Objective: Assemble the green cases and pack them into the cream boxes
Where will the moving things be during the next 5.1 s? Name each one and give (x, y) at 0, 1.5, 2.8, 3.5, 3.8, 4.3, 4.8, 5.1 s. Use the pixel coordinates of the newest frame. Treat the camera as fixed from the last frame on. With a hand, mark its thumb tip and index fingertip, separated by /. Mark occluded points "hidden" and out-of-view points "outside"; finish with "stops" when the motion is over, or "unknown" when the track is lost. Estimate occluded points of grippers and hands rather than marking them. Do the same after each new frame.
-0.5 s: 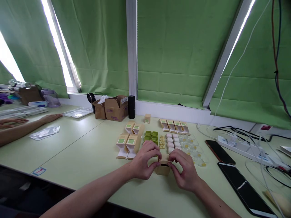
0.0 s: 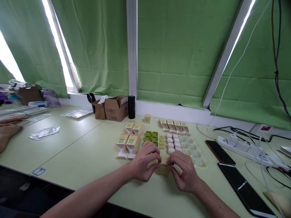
cream cardboard box: (163, 167) (164, 164) (166, 163) (167, 156) (157, 121) (149, 124) stops
left hand: (157, 164)/(160, 164) (157, 157)/(156, 162) (160, 162)/(166, 152) (166, 157)/(171, 147) (156, 122)/(160, 114) (149, 124)/(151, 119) (147, 129)/(151, 125) (146, 129)/(150, 126)
right hand: (171, 166)/(171, 169) (176, 159)/(172, 153) (180, 151)/(176, 147) (180, 150)/(176, 145) (178, 152)/(175, 145) stops

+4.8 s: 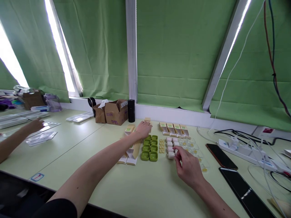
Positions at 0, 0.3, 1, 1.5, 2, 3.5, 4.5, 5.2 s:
green plastic case: (153, 157) (153, 157) (153, 157) (153, 157) (155, 157) (166, 156) (166, 155) (164, 152)
left hand: (147, 133)/(151, 129) (146, 133)/(150, 130) (147, 133)/(149, 129) (151, 134)/(154, 130) (153, 155)/(149, 158) (159, 159)/(162, 154) (158, 155)/(164, 149) (159, 155)/(160, 149)
right hand: (177, 157)/(173, 150) (177, 157)/(173, 150) (177, 157)/(172, 150) (176, 158)/(171, 151) (173, 161)/(171, 163) (170, 162)/(167, 150) (169, 161)/(168, 148) (168, 161)/(169, 145)

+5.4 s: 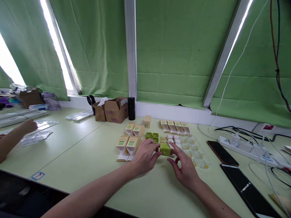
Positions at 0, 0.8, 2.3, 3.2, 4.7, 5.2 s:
green plastic case: (165, 150) (167, 151) (166, 137) (158, 136) (161, 140) (162, 142)
small yellow ring clip: (164, 149) (164, 149) (164, 149) (164, 147) (170, 139) (167, 145)
left hand: (160, 152)/(162, 149) (158, 150)/(161, 150) (165, 141)/(167, 132) (159, 142)/(157, 131) (163, 147)/(160, 135) (164, 151)/(161, 138)
right hand: (170, 158)/(170, 143) (170, 157)/(169, 146) (178, 147)/(170, 144) (166, 149)/(165, 150) (173, 141)/(172, 140) (168, 145)/(168, 144)

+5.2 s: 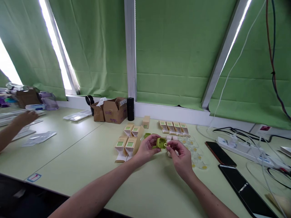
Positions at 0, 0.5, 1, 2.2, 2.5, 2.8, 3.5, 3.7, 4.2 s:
small yellow ring clip: (165, 145) (164, 146) hidden (156, 144) (158, 144) stops
left hand: (163, 152)/(160, 138) (164, 155)/(163, 141) (165, 155)/(164, 141) (162, 151)/(163, 139) (163, 150)/(162, 136) (161, 145)/(161, 145) (162, 146)/(159, 149) (161, 145)/(159, 148) (160, 144)/(158, 146)
right hand: (167, 146)/(167, 144) (169, 148)/(165, 145) (169, 148)/(165, 146) (168, 152)/(165, 139) stops

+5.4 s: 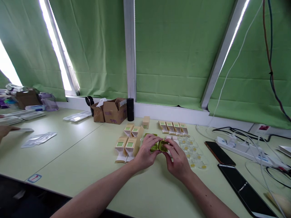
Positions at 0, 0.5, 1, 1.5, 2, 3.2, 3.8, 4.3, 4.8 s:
green plastic case: (163, 146) (163, 145) (164, 145) (163, 145) (167, 142) (157, 136) (156, 136) (156, 136) (159, 138)
small yellow ring clip: hidden hidden hidden hidden (162, 139) (152, 136) (152, 135) hidden hidden
white plastic insert: (171, 153) (171, 153) (171, 153) (171, 153) (171, 153) (171, 153) (169, 153) (169, 144) (170, 143)
left hand: (161, 149)/(164, 140) (161, 149)/(164, 141) (161, 149)/(164, 140) (162, 150)/(163, 138) (157, 146)/(162, 138) (158, 142)/(156, 131) (156, 140)/(155, 130) (156, 141)/(156, 131) (158, 143)/(158, 133)
right hand: (167, 152)/(162, 144) (166, 151)/(160, 143) (167, 151)/(160, 145) (168, 151)/(162, 142) (170, 144)/(168, 140) (173, 146)/(172, 146) (173, 155)/(171, 151) (171, 143)/(169, 140) (172, 144)/(171, 139)

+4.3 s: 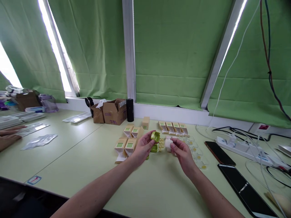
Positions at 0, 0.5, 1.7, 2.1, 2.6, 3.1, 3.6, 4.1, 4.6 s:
green plastic case: (156, 136) (158, 138) (159, 142) (161, 144) (162, 146) (161, 145) stops
white plastic insert: (168, 144) (168, 143) (166, 144) (166, 146) (167, 147) (166, 146) (165, 146) stops
left hand: (156, 141)/(155, 131) (158, 144)/(157, 133) (161, 149)/(160, 137) (163, 152)/(162, 139) (164, 153)/(162, 141) (163, 152)/(162, 141) (162, 152)/(162, 136) (161, 152)/(162, 137) (162, 148)/(163, 138)
right hand: (170, 143)/(168, 141) (171, 144)/(170, 139) (166, 145)/(165, 142) (165, 146)/(163, 145) (165, 145)/(163, 146) (164, 145)/(162, 142) (163, 145)/(163, 144) (162, 147)/(165, 147) (164, 152)/(160, 144)

